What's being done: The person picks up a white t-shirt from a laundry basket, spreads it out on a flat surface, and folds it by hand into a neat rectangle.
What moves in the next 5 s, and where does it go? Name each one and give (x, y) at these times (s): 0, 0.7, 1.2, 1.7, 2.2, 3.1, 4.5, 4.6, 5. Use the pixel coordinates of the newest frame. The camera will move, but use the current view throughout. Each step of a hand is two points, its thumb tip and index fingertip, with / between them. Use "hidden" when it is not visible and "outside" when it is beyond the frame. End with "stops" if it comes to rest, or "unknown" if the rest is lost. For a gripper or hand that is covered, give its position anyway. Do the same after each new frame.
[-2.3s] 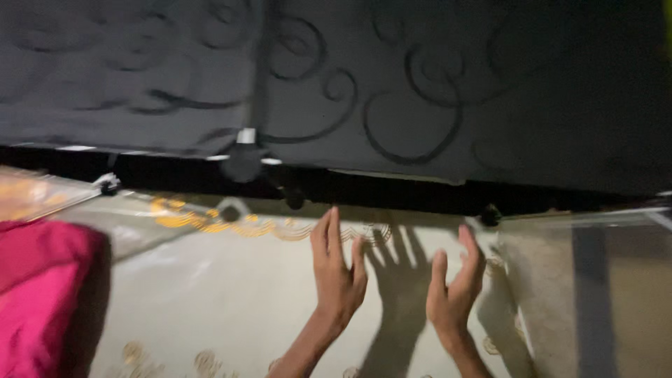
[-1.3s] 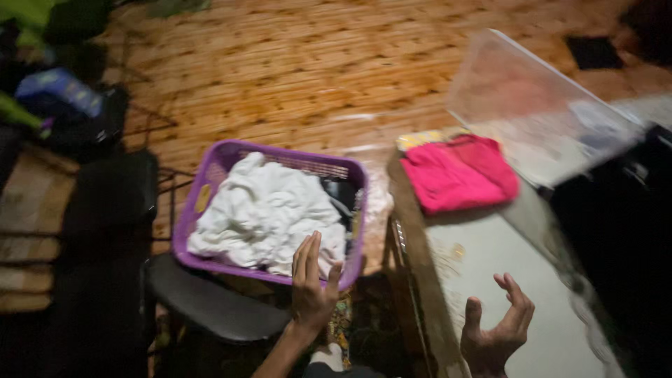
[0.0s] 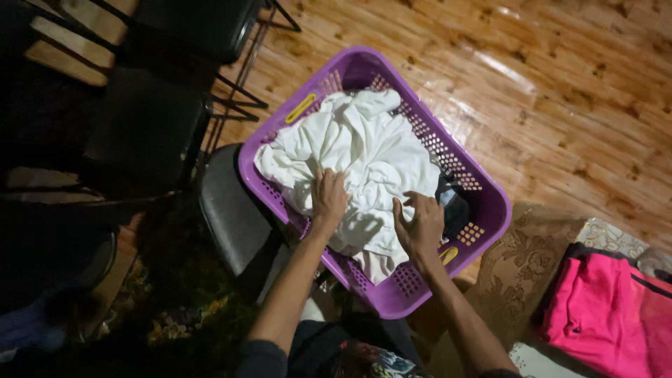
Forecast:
white t-shirt: (357, 173) (360, 190) (329, 282) (385, 360) outside outside outside outside outside
left hand: (347, 190)/(343, 171) (382, 241)/(376, 224) (292, 331)/(315, 290) (361, 342)/(380, 338) outside outside outside unknown
right hand: (396, 201)/(405, 195) (357, 249)/(363, 206) (329, 324)/(338, 261) (443, 367)/(453, 340) outside outside outside outside outside

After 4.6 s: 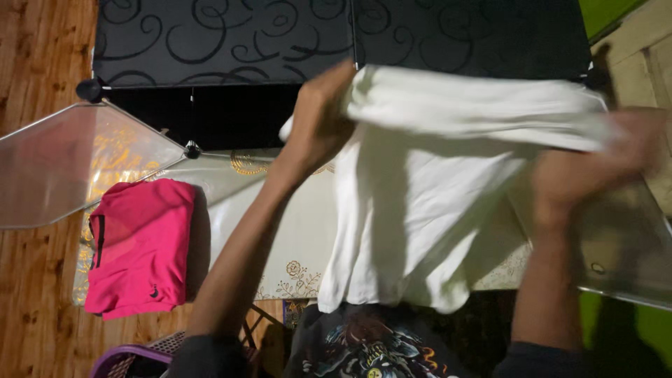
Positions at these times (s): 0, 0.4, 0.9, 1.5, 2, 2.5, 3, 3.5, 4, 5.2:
white t-shirt: (425, 173) (426, 193) (349, 210) (332, 203) (340, 195) (335, 194) (345, 195) (346, 194) (344, 197) (343, 199)
left hand: (360, 117)/(367, 73) (343, 171)/(312, 139) (265, 208)/(259, 209) (229, 163)/(246, 158) (326, 235)/(317, 219) (296, 233)/(285, 212) (304, 239)/(280, 223) (262, 239)/(267, 224) (267, 240)/(265, 234) (273, 236)/(279, 232)
right hand: (505, 137)/(510, 125) (435, 193)/(450, 178) (348, 211)/(347, 203) (422, 212)/(434, 183) (436, 177)/(449, 158) (445, 216)/(453, 198) (455, 171)/(460, 159) (474, 186)/(480, 177) (434, 230)/(434, 214) (472, 195)/(453, 202)

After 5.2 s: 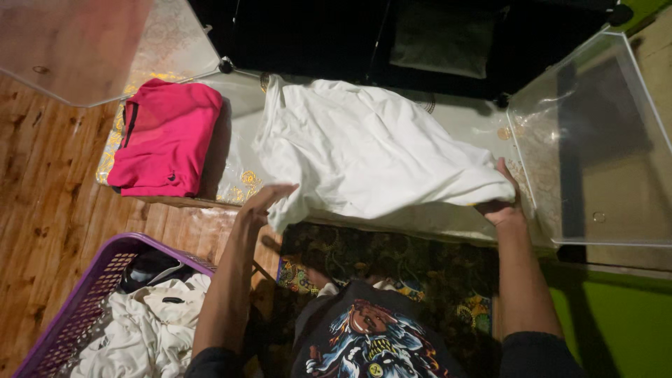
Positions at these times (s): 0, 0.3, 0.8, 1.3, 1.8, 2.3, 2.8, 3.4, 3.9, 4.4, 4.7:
white t-shirt: (368, 155) (365, 156) (365, 167) (394, 100) (379, 166) (385, 164) (386, 176) (374, 165) (378, 173) (381, 155) (377, 160)
left hand: (291, 186)/(296, 184) (280, 185)/(273, 175) (293, 215)/(289, 226) (225, 126)/(240, 128) (281, 190)/(284, 199) (292, 179)/(296, 183) (303, 183)/(310, 185) (273, 181)/(291, 186) (284, 195)/(306, 210) (297, 160)/(308, 172) (295, 183)/(302, 187)
right hand: (503, 162)/(478, 170) (471, 196)/(466, 189) (458, 193)/(452, 200) (556, 106)/(524, 101) (449, 198)/(444, 201) (481, 172)/(474, 170) (469, 185)/(463, 183) (469, 172)/(459, 176) (448, 218)/(449, 219) (468, 167)/(467, 154) (442, 194)/(441, 190)

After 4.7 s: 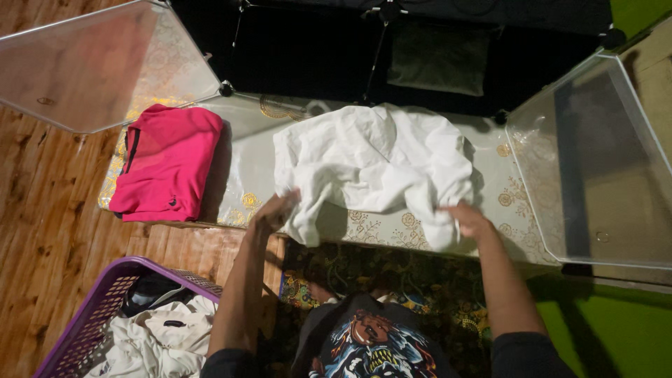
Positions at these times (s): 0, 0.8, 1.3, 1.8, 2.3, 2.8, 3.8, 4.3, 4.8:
white t-shirt: (373, 166) (374, 154) (375, 174) (374, 177) (377, 174) (374, 185) (368, 208) (367, 208) (366, 217)
left hand: (293, 189)/(299, 194) (290, 188)/(299, 196) (292, 196)/(287, 214) (311, 193)/(285, 167) (326, 211)/(314, 189) (300, 163)/(275, 156) (305, 142)/(292, 127) (298, 146)/(298, 144) (311, 150)/(310, 148)
right hand: (437, 199)/(436, 196) (449, 191)/(446, 190) (450, 196)/(452, 194) (447, 207)/(471, 200) (416, 215)/(426, 191) (448, 172)/(455, 169) (473, 153)/(476, 145) (445, 153)/(449, 148) (424, 181)/(422, 172)

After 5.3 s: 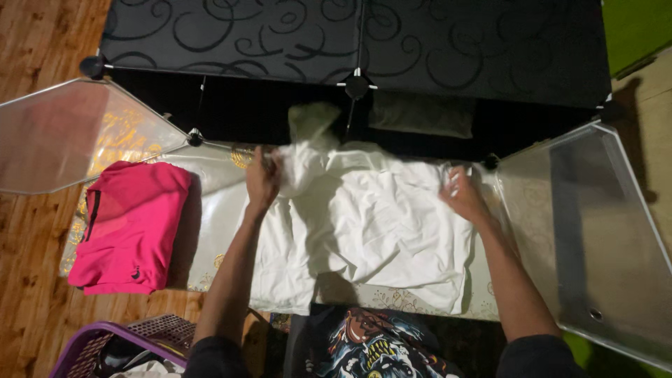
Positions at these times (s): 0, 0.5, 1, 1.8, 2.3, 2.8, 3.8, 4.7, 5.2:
white t-shirt: (359, 226) (358, 225) (358, 214) (360, 233) (360, 225) (347, 223) (345, 201) (352, 213) (345, 227)
left hand: (279, 158)/(273, 152) (276, 148)/(274, 166) (241, 146)/(254, 143) (258, 160)/(245, 157) (268, 228)/(247, 220) (302, 225)/(290, 202) (231, 83)/(226, 82) (300, 199)/(289, 179) (298, 222)/(294, 197)
right hand: (445, 184)/(455, 175) (434, 198)/(438, 179) (472, 159)/(497, 150) (450, 241)/(463, 214) (442, 252)/(468, 239) (430, 211)/(431, 196) (460, 141)/(471, 147) (437, 217)/(454, 188) (451, 175)/(459, 169)

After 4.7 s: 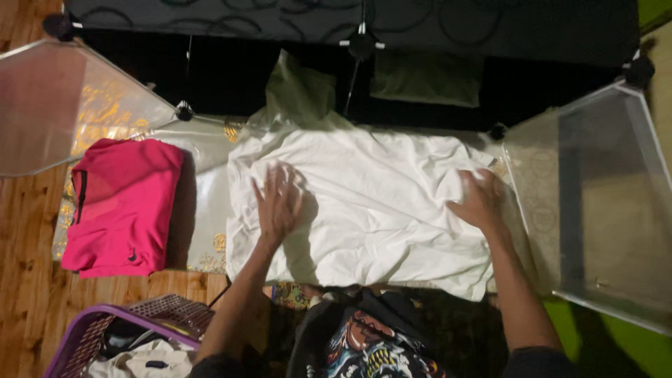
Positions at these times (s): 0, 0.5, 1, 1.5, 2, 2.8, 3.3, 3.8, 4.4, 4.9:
white t-shirt: (357, 205) (350, 218) (354, 217) (354, 217) (356, 205) (350, 205) (354, 214) (351, 182) (351, 185) (341, 179)
left hand: (302, 191)/(290, 170) (301, 217)/(296, 190) (295, 228)/(286, 202) (288, 255)/(281, 230) (253, 264)/(231, 262) (264, 305)/(263, 289) (228, 251)/(236, 238) (270, 241)/(259, 229) (270, 180)/(276, 178) (231, 218)/(218, 214)
right hand: (447, 207)/(465, 176) (463, 162)/(470, 155) (430, 211)/(445, 189) (436, 262)/(442, 243) (458, 263)/(471, 256) (456, 281)/(464, 272) (488, 239)/(510, 231) (454, 236)/(469, 225) (455, 216)/(468, 207) (468, 219)/(471, 206)

